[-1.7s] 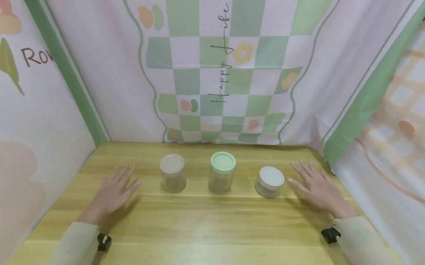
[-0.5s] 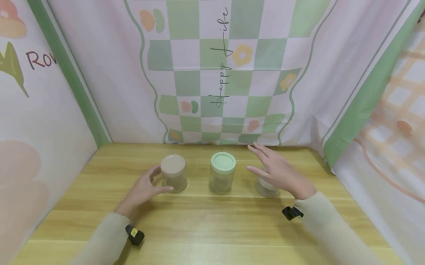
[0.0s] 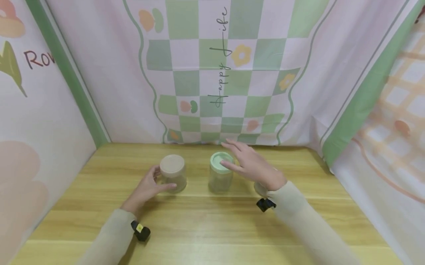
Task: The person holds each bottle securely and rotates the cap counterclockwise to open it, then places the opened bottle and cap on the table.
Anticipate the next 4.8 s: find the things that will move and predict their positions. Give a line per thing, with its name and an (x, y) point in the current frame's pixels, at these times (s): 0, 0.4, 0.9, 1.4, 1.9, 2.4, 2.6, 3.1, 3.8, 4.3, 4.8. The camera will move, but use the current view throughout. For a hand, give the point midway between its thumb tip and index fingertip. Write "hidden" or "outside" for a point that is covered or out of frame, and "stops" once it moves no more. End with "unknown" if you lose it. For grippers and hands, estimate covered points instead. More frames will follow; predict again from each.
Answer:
right hand: (230, 153) (207, 157) (185, 160) (176, 159) (175, 163) stops

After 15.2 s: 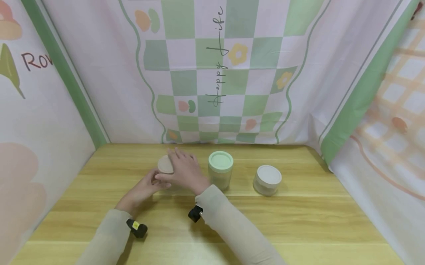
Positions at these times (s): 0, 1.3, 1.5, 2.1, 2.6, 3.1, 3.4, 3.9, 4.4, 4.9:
beige jar lid: (169, 164) (168, 164) (169, 167) (173, 177) (175, 193) (174, 203) (173, 209) (170, 212) stops
right hand: (171, 162) (170, 161) (172, 164) (173, 177) (179, 190) (180, 201) (180, 204) (181, 212) stops

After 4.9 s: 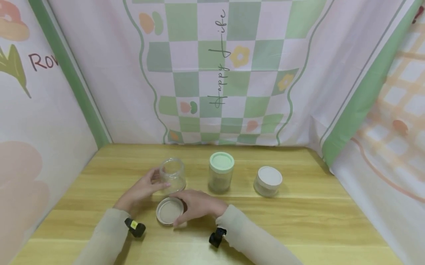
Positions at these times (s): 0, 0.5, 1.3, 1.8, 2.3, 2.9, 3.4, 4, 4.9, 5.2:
left hand: (175, 175) (174, 171) (178, 161) (195, 161) (215, 165) (224, 169) stops
right hand: (179, 210) (182, 196) (193, 172) (213, 159) (223, 157) (226, 156) (224, 158) (223, 159) stops

